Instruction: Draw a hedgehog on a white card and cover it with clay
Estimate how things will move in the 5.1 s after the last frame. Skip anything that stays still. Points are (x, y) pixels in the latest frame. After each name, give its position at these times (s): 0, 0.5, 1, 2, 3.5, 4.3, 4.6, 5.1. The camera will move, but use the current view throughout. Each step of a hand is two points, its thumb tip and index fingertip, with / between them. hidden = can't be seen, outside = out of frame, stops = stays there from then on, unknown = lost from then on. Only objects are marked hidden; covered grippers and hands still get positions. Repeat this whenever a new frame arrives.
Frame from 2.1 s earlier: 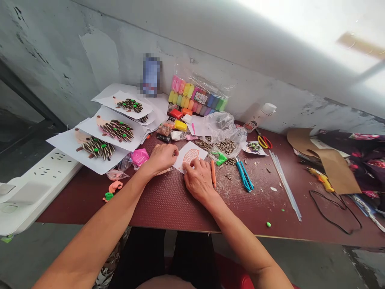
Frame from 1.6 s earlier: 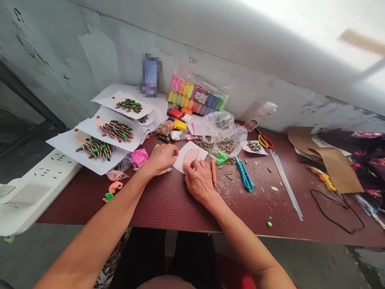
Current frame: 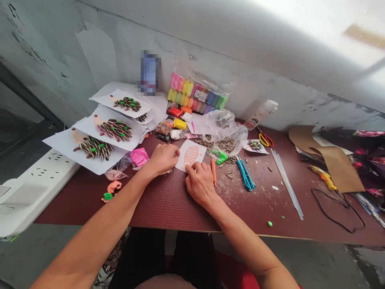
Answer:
white card with orange hedgehog drawing: (191, 157) (192, 157) (191, 156) (191, 157) (191, 159) (190, 158) (187, 159) (184, 164)
left hand: (175, 156)/(178, 157) (174, 157)/(179, 156) (175, 156)/(179, 156) (175, 156)/(178, 156) (175, 155)/(179, 156) (176, 155)/(175, 158) (175, 148)/(178, 149) (177, 148)/(182, 147)
right hand: (189, 174)/(187, 171) (186, 176)/(183, 173) (188, 174)/(181, 168) (191, 171)/(185, 167) (199, 166)/(192, 158) (195, 157)/(194, 159) (199, 155)/(196, 154) (190, 164)/(185, 162)

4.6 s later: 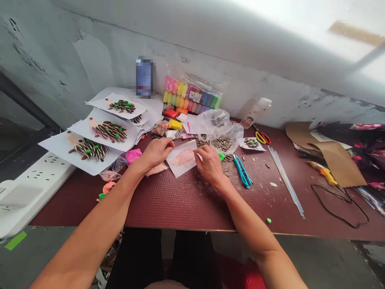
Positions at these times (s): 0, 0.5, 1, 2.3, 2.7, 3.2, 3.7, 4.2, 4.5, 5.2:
left hand: (171, 148)/(174, 149) (173, 148)/(178, 147) (171, 161)/(174, 154) (170, 165)/(174, 155) (170, 165)/(174, 155) (170, 164)/(174, 156) stops
right hand: (195, 153)/(192, 153) (186, 163)/(181, 162) (185, 163)/(176, 161) (183, 164)/(176, 163) (184, 164)/(179, 163) (186, 163)/(179, 161) (181, 167)/(177, 165) (184, 165)/(181, 166) (179, 168)/(172, 165) (184, 167)/(176, 165)

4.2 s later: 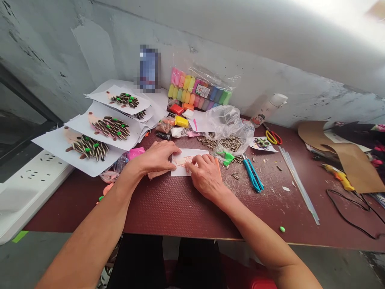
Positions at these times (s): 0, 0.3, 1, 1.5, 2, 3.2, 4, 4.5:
right hand: (190, 166)/(186, 167) (185, 170)/(177, 166) (190, 168)/(182, 166) (188, 170)/(180, 169) (182, 170)/(177, 167) (187, 166)/(180, 162) (181, 168)/(175, 164) (180, 165)/(175, 160)

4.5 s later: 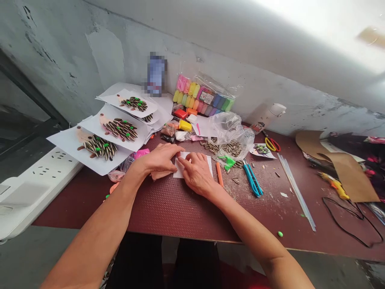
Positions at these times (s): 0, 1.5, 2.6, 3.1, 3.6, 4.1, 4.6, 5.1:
right hand: (182, 167)/(178, 163) (182, 167)/(178, 165) (180, 166)/(177, 163) (180, 167)/(177, 165) (184, 170)/(177, 165) (188, 175)/(179, 169) (188, 174)/(179, 169) (186, 177)/(180, 173)

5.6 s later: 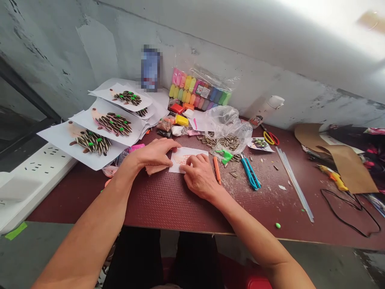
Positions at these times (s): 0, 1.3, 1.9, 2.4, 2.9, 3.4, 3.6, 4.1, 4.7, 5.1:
white card with orange hedgehog drawing: (188, 160) (190, 158) (189, 161) (193, 161) (201, 159) (196, 155) (194, 153) (192, 152) (194, 156) (205, 163)
packet of peach clay: (156, 168) (156, 168) (156, 168) (155, 159) (156, 152) (156, 141) stops
left hand: (169, 162)/(179, 151) (173, 159)/(182, 147) (158, 156)/(166, 152) (163, 138)/(170, 136) (164, 144)/(169, 146) (173, 164)/(182, 150) (173, 164)/(183, 151) (173, 163)/(183, 151) (174, 155)/(181, 147) (177, 134)/(181, 130)
right hand: (186, 170)/(182, 171) (190, 162)/(185, 158) (193, 159)/(189, 157) (193, 158)/(195, 161) (191, 160)/(188, 157) (181, 163)/(177, 159) (179, 161)/(177, 161) (181, 162)/(179, 159) (189, 157)/(186, 151) (196, 155)/(195, 162)

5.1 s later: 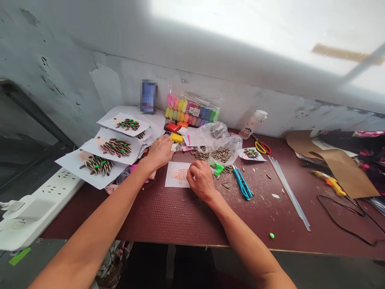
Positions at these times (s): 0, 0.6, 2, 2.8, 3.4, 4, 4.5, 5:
small packet of white clay: (174, 147) (184, 159) (185, 163) (189, 162) (190, 164) (191, 165) (190, 167) (191, 169)
left hand: (171, 151)/(175, 146) (182, 162)/(188, 153) (185, 158)/(185, 157) (190, 168)/(191, 163) (186, 166)/(188, 164) (188, 167)/(188, 163) (187, 166)/(189, 167) (189, 169)/(184, 164)
right hand: (188, 169)/(188, 176) (195, 161)/(192, 164) (191, 166)/(190, 161) (191, 166)/(193, 170) (194, 170)/(191, 159) (192, 169)/(193, 160) (189, 167)/(189, 166) (187, 170)/(189, 167)

